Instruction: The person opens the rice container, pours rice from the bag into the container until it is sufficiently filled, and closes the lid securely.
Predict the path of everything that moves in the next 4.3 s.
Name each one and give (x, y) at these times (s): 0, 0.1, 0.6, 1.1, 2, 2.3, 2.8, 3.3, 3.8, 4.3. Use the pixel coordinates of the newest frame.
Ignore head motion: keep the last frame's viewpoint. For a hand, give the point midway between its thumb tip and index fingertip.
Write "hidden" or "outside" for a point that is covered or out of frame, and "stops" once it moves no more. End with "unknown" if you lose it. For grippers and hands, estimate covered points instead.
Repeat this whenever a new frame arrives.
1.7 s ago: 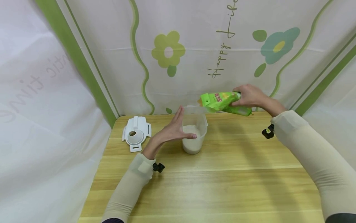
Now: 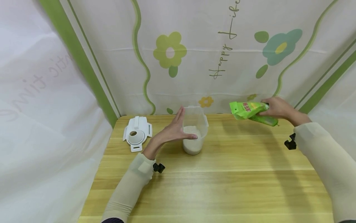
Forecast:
green rice bag: (253, 111) (254, 113) (256, 118) (257, 121) (256, 124) (257, 124) (256, 126) (254, 128) stops
right hand: (261, 113) (262, 113) (264, 118) (264, 121) (265, 124) (266, 124) (265, 126) (261, 127) (260, 128) (258, 129)

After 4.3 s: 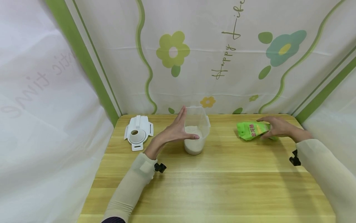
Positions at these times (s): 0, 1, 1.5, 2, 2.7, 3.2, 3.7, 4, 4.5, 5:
right hand: (260, 130) (249, 121) (237, 122) (227, 124) unknown

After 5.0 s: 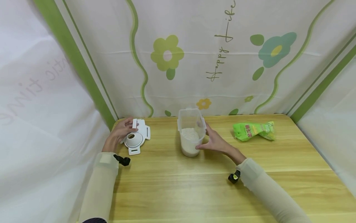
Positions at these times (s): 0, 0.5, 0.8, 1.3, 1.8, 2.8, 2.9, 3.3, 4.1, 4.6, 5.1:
white lid with spout: (136, 136) (136, 136) (136, 136) (137, 135) (139, 134) (148, 123) (150, 122) (158, 118) (181, 118) (190, 121) (194, 124)
left hand: (133, 124) (135, 124) (135, 124) (134, 124) (135, 123) (143, 110) (145, 109) (154, 105) (177, 104) (187, 107) (192, 109)

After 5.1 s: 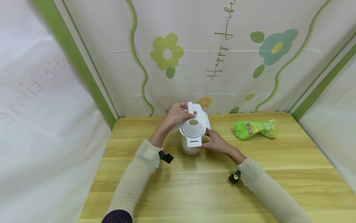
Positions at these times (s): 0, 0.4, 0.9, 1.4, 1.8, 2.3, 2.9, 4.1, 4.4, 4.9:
left hand: (192, 108) (192, 109) (192, 109) (191, 107) (187, 108) (185, 120) stops
right hand: (197, 137) (197, 136) (198, 136) (202, 131) (207, 126) (209, 122) (207, 122) stops

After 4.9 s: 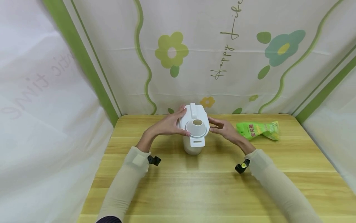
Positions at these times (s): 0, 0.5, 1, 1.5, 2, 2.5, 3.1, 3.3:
white lid with spout: (195, 123) (196, 123) (197, 123) (197, 122) (194, 117) stops
clear plastic rice container: (192, 146) (192, 146) (192, 146) (193, 146) (192, 138) (194, 134) stops
left hand: (188, 121) (194, 120) (196, 121) (196, 120) (189, 118) (181, 115) (186, 117) (186, 116)
right hand: (208, 122) (203, 107) (191, 106) (194, 107) (202, 106) (209, 112) (207, 112) (207, 114)

